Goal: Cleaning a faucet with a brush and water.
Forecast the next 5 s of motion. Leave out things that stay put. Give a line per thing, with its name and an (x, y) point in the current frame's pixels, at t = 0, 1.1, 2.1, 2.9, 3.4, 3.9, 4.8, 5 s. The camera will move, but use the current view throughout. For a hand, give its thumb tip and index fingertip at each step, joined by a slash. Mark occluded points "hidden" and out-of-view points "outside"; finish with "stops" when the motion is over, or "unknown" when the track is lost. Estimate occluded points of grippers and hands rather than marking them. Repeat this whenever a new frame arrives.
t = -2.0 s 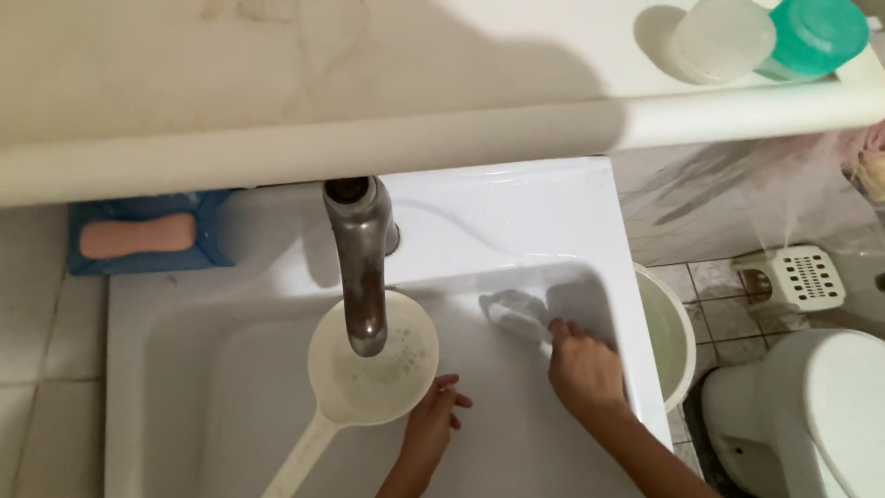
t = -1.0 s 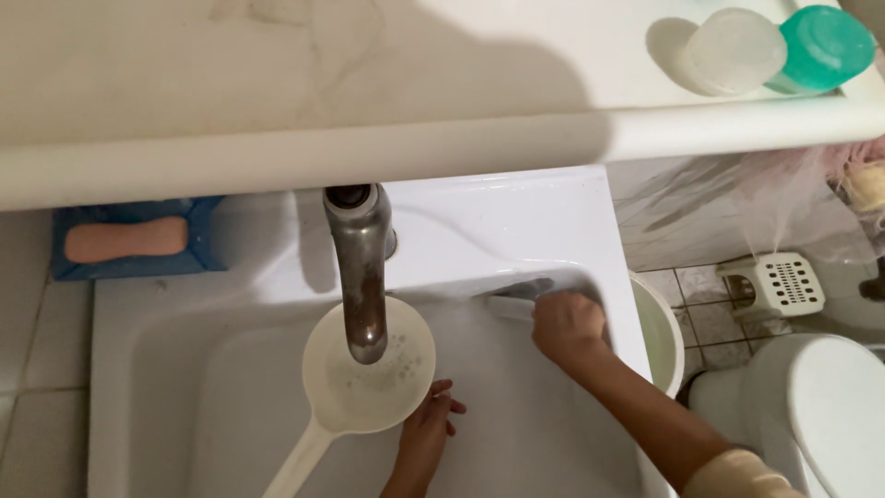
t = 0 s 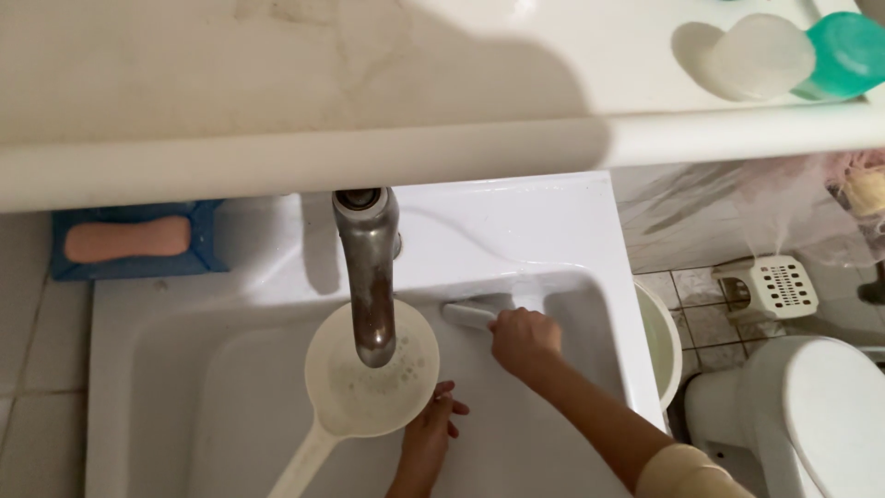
white scrub brush with purple and white bristles: (476, 317) (488, 316) (486, 299) (438, 305) (451, 301) (462, 302) (465, 299) (450, 301)
cream plastic water dipper: (366, 373) (369, 372) (296, 379) (283, 386) stops
left hand: (443, 392)/(455, 388) (462, 387)/(455, 373) (375, 407)/(386, 402) (379, 437)/(391, 426) (378, 430)/(393, 423) (384, 437)/(394, 425) stops
right hand: (494, 326)/(516, 334) (505, 330)/(526, 333) (508, 313)/(527, 305) (452, 319)/(472, 312) (471, 314)/(494, 310) (480, 315)/(505, 315) (481, 315)/(511, 318) (468, 315)/(497, 317)

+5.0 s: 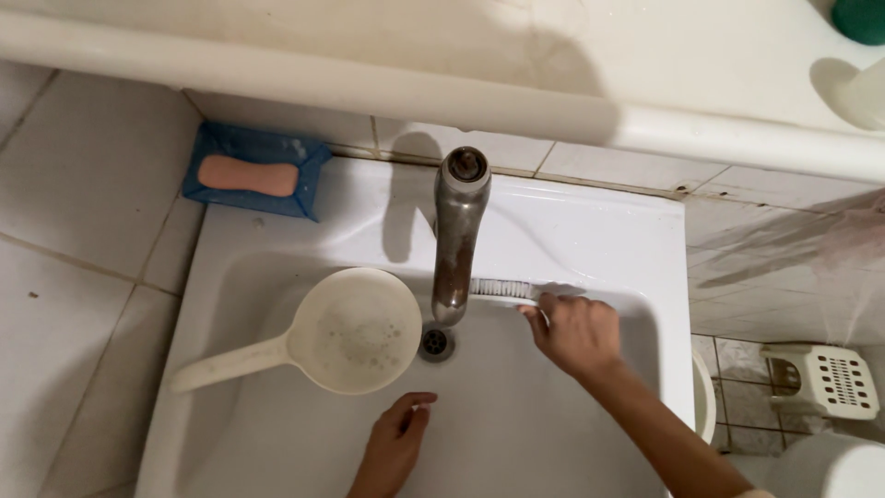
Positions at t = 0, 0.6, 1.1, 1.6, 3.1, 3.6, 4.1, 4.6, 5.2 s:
white scrub brush with purple and white bristles: (507, 293) (509, 296) (406, 335) (365, 341) (392, 330) (511, 310) (514, 294) (532, 298) (527, 300)
left hand: (425, 408)/(434, 401) (426, 410)/(436, 406) (430, 434)/(439, 425) (386, 459)/(397, 446) (385, 451)/(397, 436) (419, 446)/(431, 433) (444, 430)/(452, 415) (445, 419)/(453, 407) (449, 419)/(457, 409)
right hand: (522, 309)/(548, 319) (523, 316)/(551, 329) (438, 339)/(459, 343) (402, 335)/(403, 333) (436, 341)/(440, 335) (538, 333)/(543, 327) (532, 311)/(546, 309) (547, 314)/(564, 315) (542, 315)/(558, 314)

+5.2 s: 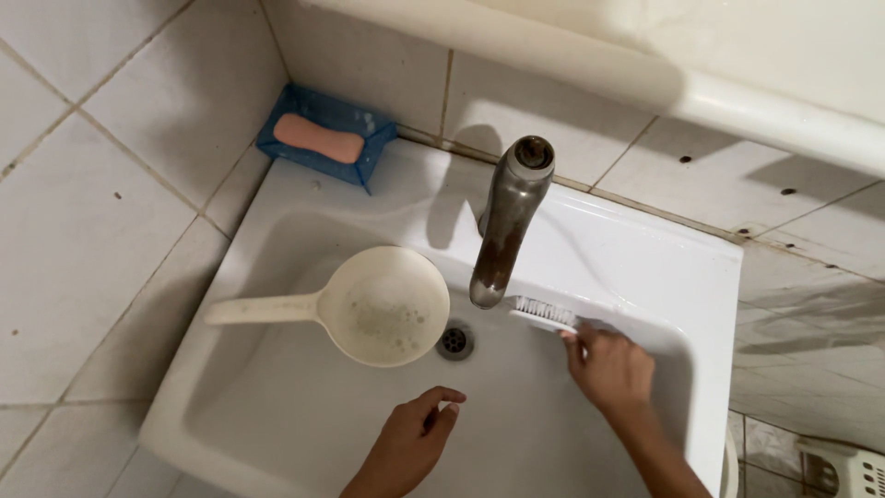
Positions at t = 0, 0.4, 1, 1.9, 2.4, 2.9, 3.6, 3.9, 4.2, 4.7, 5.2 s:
white scrub brush with purple and white bristles: (549, 317) (535, 304) (552, 306) (544, 309) (520, 321) (529, 331) (526, 328) (499, 323) (498, 323) (491, 353) (518, 331)
left hand: (453, 411)/(462, 405) (463, 413)/(473, 407) (464, 423)/(473, 416) (464, 421)/(473, 413) (451, 410)/(460, 404) (462, 413)/(469, 409) (460, 410)/(468, 406) (464, 415)/(473, 410) (455, 410)/(463, 406) (476, 411)/(484, 409) (461, 412)/(469, 409)
right hand: (562, 334)/(578, 337) (545, 319)/(563, 331) (566, 325)/(588, 341) (556, 326)/(577, 340) (528, 333)/(554, 355) (539, 341)/(561, 362) (534, 337)/(558, 357) (507, 327)/(530, 341) (507, 327)/(531, 353) (503, 359)/(529, 385) (527, 339)/(551, 372)

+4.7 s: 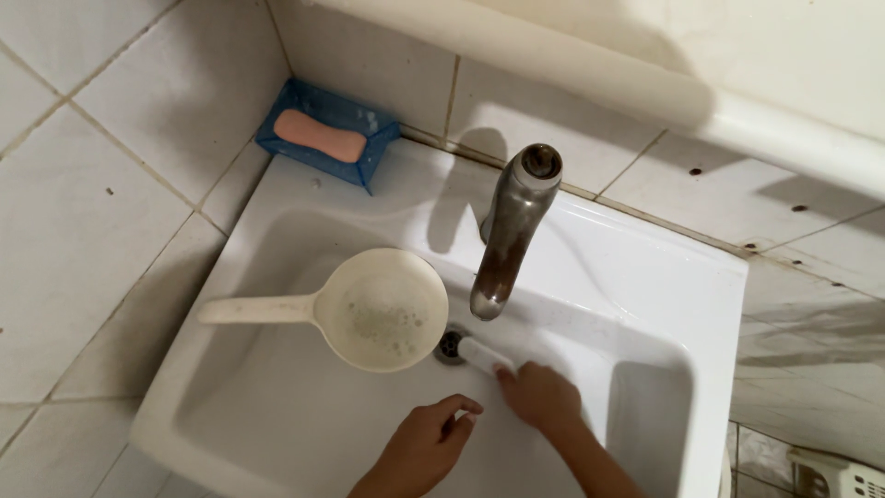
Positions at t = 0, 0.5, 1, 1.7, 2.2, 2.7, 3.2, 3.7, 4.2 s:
white scrub brush with purple and white bristles: (488, 358) (516, 337) (498, 362) (522, 345) (485, 351) (488, 353) (497, 359) (500, 350) (509, 335)
left hand: (471, 420)/(479, 417) (456, 420)/(464, 417) (460, 419)/(468, 416) (444, 417)/(452, 412) (480, 411)/(484, 363) (484, 410)/(486, 360) (494, 424)/(491, 366) (496, 406)/(494, 355) (505, 386)/(501, 339)
right hand: (501, 366)/(525, 393) (525, 346)/(548, 379) (510, 368)/(536, 399) (532, 352)/(555, 385) (495, 363)/(516, 385) (491, 361)/(518, 384) (500, 372)/(528, 390) (504, 362)/(532, 380) (508, 346)/(535, 361)

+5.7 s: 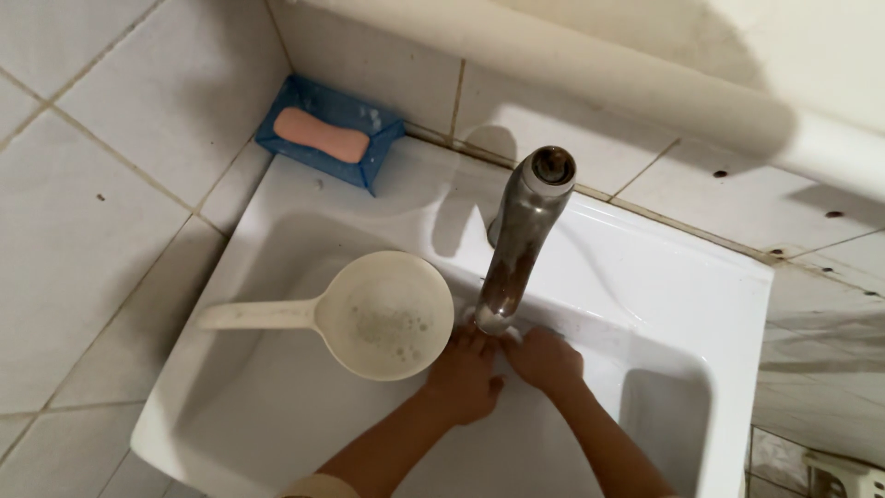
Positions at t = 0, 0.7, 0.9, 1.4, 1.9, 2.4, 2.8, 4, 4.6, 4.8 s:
white scrub brush with purple and white bristles: (506, 332) (520, 337) (493, 331) (479, 325) (523, 338) (537, 326) (517, 322) (532, 324) (530, 308) (543, 314)
left hand: (501, 383)/(492, 335) (522, 394)/(514, 341) (498, 384)/(487, 334) (486, 374)/(470, 333) (528, 394)/(516, 339) (511, 339)/(498, 329) (490, 317)/(497, 317) (512, 319)/(519, 328) (505, 304)/(509, 314) (523, 307)/(531, 322)
right hand: (501, 335)/(532, 356) (521, 347)/(549, 367) (491, 332)/(520, 354) (476, 329)/(503, 362) (528, 351)/(548, 376) (557, 347)/(570, 352) (528, 342)/(544, 350) (544, 344)/(564, 352) (535, 328)/(563, 353) (556, 339)/(580, 357)

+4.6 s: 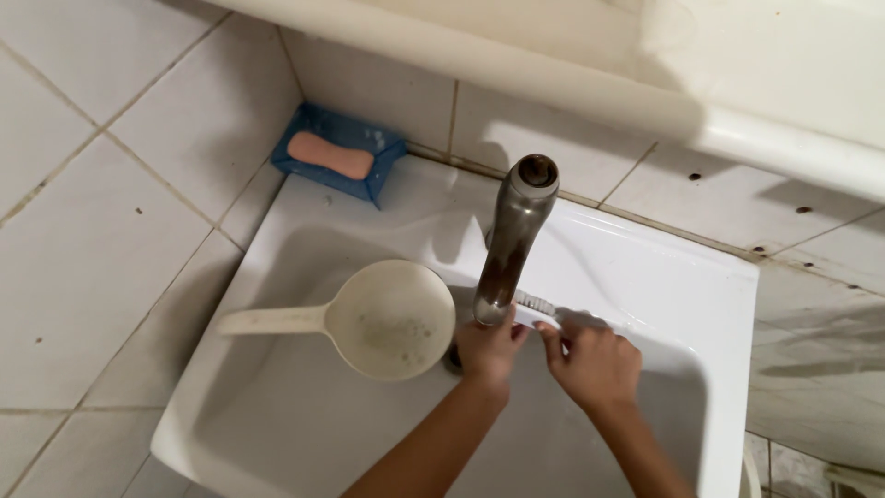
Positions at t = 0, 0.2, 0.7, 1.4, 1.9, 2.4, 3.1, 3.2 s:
white scrub brush with purple and white bristles: (534, 308) (546, 314) (562, 330) (522, 346) (450, 340) (405, 303) (377, 359) (382, 362)
left hand: (510, 305)/(514, 316) (527, 308)/(536, 323) (536, 328)/(542, 346) (425, 386)/(438, 390) (344, 384)/(363, 385) (302, 376)/(320, 375) (303, 393)/(316, 369) (307, 394)/(320, 372)
right hand: (539, 325)/(567, 350) (559, 336)/(584, 354) (574, 354)/(596, 377) (552, 378)/(550, 383) (488, 366)/(489, 354) (436, 346)/(427, 323) (411, 382)/(411, 383) (419, 390)/(416, 387)

